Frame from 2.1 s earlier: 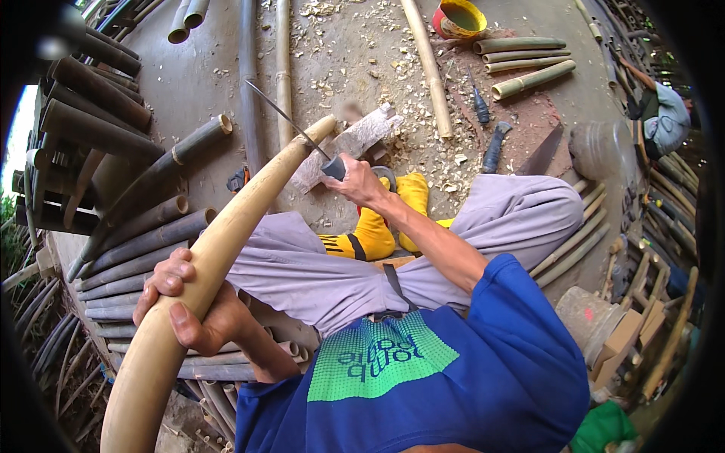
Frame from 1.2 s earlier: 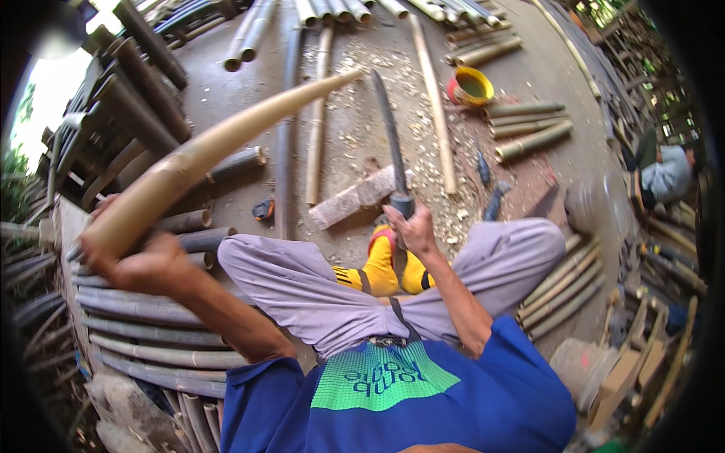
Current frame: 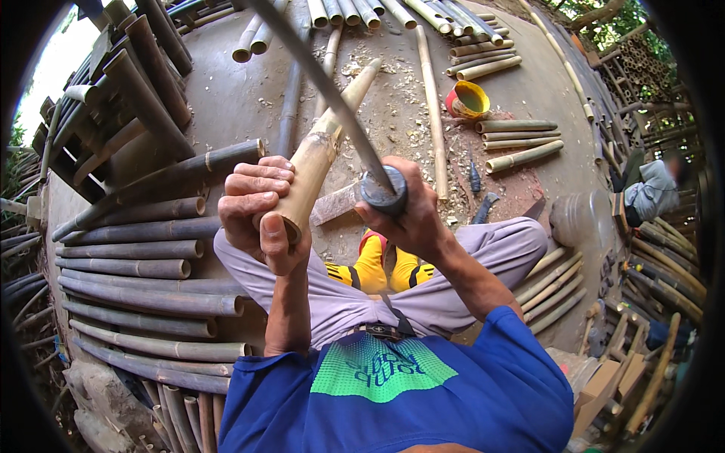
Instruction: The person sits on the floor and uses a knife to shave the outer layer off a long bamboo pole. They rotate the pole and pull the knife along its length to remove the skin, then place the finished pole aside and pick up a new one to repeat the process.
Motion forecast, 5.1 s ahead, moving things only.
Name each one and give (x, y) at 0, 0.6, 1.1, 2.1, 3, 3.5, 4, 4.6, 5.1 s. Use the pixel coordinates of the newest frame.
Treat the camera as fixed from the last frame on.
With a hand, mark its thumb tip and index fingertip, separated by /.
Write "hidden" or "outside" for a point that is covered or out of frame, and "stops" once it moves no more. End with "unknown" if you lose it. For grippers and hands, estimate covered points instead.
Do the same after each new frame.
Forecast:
long pale bamboo pole: (326, 134) (344, 135) (353, 134) (341, 129) (335, 137) (379, 183) (396, 190) (313, 103) (271, 172)
long knife with dark handle: (338, 104) (319, 119) (356, 112) (317, 123) (351, 122) (412, 186) (435, 209) (456, 194) (414, 182)
left hand: (276, 219)/(270, 195) (293, 225)/(299, 202) (302, 220)/(304, 203) (267, 209)/(270, 203) (258, 217)/(265, 209) (310, 206)/(317, 200) (402, 171)/(403, 179) (347, 100)/(330, 89) (319, 159)/(311, 153)
right hand: (355, 205)/(372, 160) (353, 195)/(374, 166) (362, 206)/(384, 175) (345, 196)/(365, 178) (347, 208)/(359, 197) (381, 230)/(388, 219) (408, 269)/(413, 250) (427, 251)/(445, 241) (402, 245)/(415, 231)

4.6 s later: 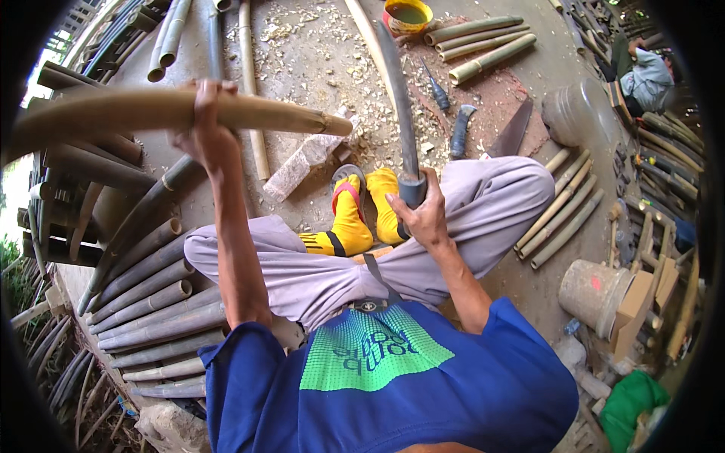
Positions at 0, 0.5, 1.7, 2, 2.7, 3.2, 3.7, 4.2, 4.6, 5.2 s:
long pale bamboo pole: (181, 109) (180, 190) (206, 141) (259, 129) (268, 128) (270, 125) (265, 126) (263, 126) (264, 123) (252, 121)
long knife with dark handle: (404, 122) (351, 125) (330, 125) (315, 118) (312, 109) (323, 104) (309, 115) (324, 106) (325, 103) (310, 113)
left hand: (209, 86)/(196, 83) (219, 153)/(212, 151) (222, 145)/(198, 118) (242, 160)/(215, 126) (262, 165)/(225, 136) (268, 165)/(230, 135) (261, 164)/(225, 136) (259, 163)/(221, 135) (254, 159)/(221, 126) (232, 152)/(212, 115)
right hand: (390, 198)/(409, 180) (360, 200)/(373, 179) (344, 187)/(358, 168) (333, 173)/(348, 153) (328, 158)/(345, 142) (327, 161)/(344, 143) (326, 163)/(342, 151) (325, 156)/(345, 141) (324, 154)/(344, 140) (323, 163)/(339, 150)

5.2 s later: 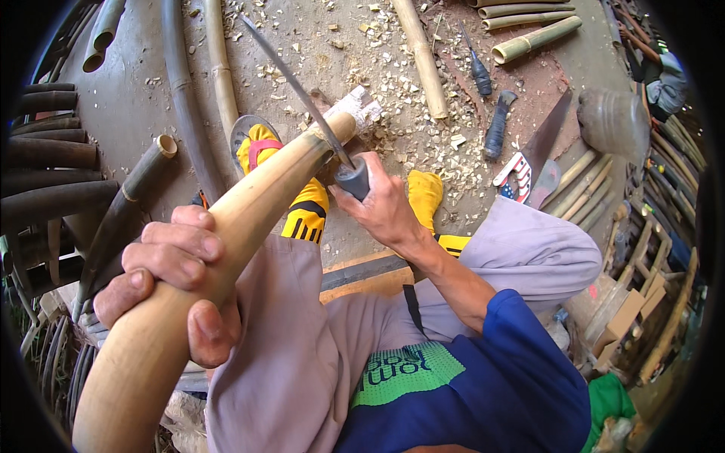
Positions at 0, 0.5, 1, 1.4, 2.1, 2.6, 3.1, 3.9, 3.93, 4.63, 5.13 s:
long pale bamboo pole: (217, 240) (202, 227) (194, 201) (196, 194) (202, 196) (208, 200) (191, 197) (190, 194) (190, 195) (188, 207) (181, 197)
long knife with dark handle: (312, 108) (349, 99) (357, 88) (354, 93) (344, 103) (357, 90) (346, 94) (348, 98) (347, 91) (335, 105) (338, 100)
left hand: (204, 324)/(131, 291) (168, 298)/(111, 257) (117, 275)/(92, 235) (118, 259)/(92, 222) (133, 269)/(90, 221) (156, 289)/(106, 240) (95, 233)/(78, 221) (96, 246)/(80, 225) (97, 250)/(79, 228) (112, 275)/(73, 237) (85, 227)/(76, 218)
right hand: (335, 191)/(358, 168) (343, 189)/(365, 161) (364, 163)/(382, 142) (367, 161)/(384, 142) (369, 160)/(379, 150) (374, 155)/(384, 141) (371, 157)/(381, 141) (376, 157)/(384, 148) (375, 154)/(384, 144) (373, 157)/(379, 145) (376, 154)/(383, 139)

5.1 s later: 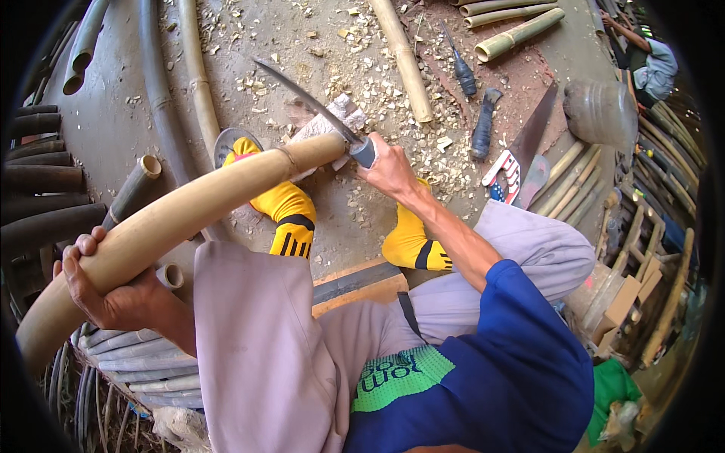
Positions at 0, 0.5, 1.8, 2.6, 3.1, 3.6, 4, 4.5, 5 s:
long pale bamboo pole: (168, 224) (176, 219) (177, 220) (179, 241) (175, 220) (178, 232) (178, 233) (181, 237) (174, 224)
long knife with dark handle: (321, 109) (326, 89) (348, 78) (331, 117) (338, 106) (316, 107) (314, 109) (334, 85) (336, 70)
left hand: (75, 263)/(66, 252) (81, 273)/(68, 266) (87, 290)/(63, 267) (112, 327)/(62, 287) (79, 289)/(61, 276) (91, 311)/(61, 283) (98, 324)/(59, 293) (112, 339)/(57, 296) (79, 305)/(56, 284)
right hand: (362, 161)/(368, 146) (358, 158)/(368, 143) (358, 152)/(366, 136) (359, 155)/(366, 144) (356, 146)/(365, 136) (357, 156)/(362, 140) (360, 159)/(363, 147) (363, 153)/(366, 139) (358, 148)/(368, 134)

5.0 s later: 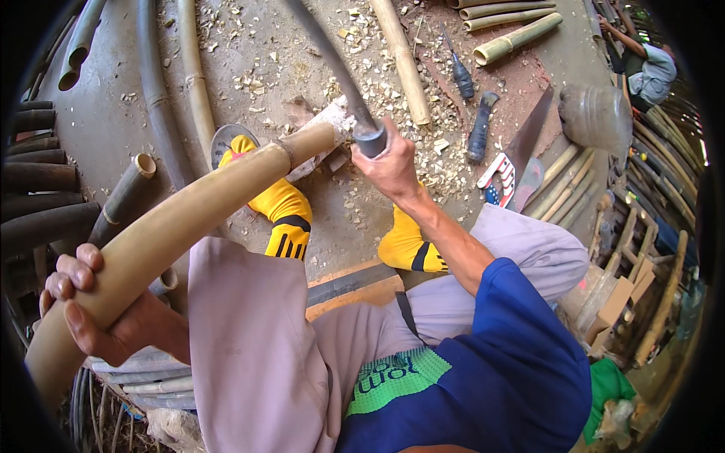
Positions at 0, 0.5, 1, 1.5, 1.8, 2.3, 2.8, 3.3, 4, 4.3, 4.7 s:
long pale bamboo pole: (170, 226) (182, 236) (169, 240) (176, 230) (178, 231) (156, 224) (75, 219) (109, 341) (262, 180) (289, 182) (280, 185)
long knife with dark handle: (338, 70) (363, 74) (317, 104) (316, 105) (351, 72) (329, 98) (345, 96) (318, 107) (327, 223) (256, 219) (266, 215)
left hand: (72, 312)/(49, 289) (99, 353)/(55, 320) (103, 359)/(59, 304) (83, 324)/(61, 298) (86, 330)/(63, 304) (69, 317)/(47, 296) unknown
right hand: (358, 150)/(368, 136) (356, 150)/(362, 137) (353, 160)/(357, 146) (357, 153)/(359, 140) (358, 145)/(364, 133) (352, 164)/(359, 146) (343, 163)/(355, 153) (327, 194)/(341, 177) (323, 243)/(333, 217) (331, 267)/(337, 244) (343, 245)/(346, 226)

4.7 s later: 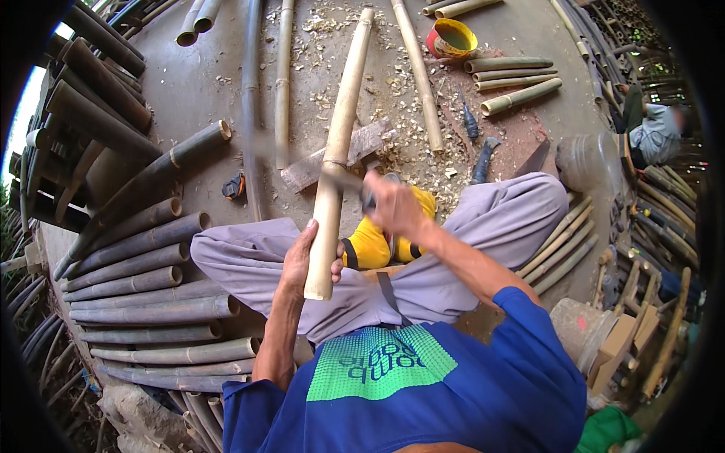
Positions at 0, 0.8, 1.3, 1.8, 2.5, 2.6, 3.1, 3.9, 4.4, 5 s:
long knife with dark handle: (319, 168) (320, 194) (328, 139) (339, 146) (311, 188) (332, 151) (318, 173) (310, 153) (310, 147) (327, 121)
left hand: (307, 220)/(335, 232) (307, 228)/(335, 236) (316, 233)/(343, 231) (322, 233)/(354, 234) (316, 225)/(349, 224) (314, 229)/(351, 227) (324, 240)/(352, 236) (310, 233)/(353, 232) (309, 232)/(353, 229) (313, 229)/(353, 225)
right hand: (367, 205)/(373, 187) (367, 200)/(372, 185) (374, 191)/(378, 179) (381, 184)/(382, 175) (369, 199)/(374, 187) (376, 185)/(381, 174) (375, 185)/(380, 176) (366, 196)/(370, 182) (363, 190)/(368, 175) (369, 181)/(375, 174)

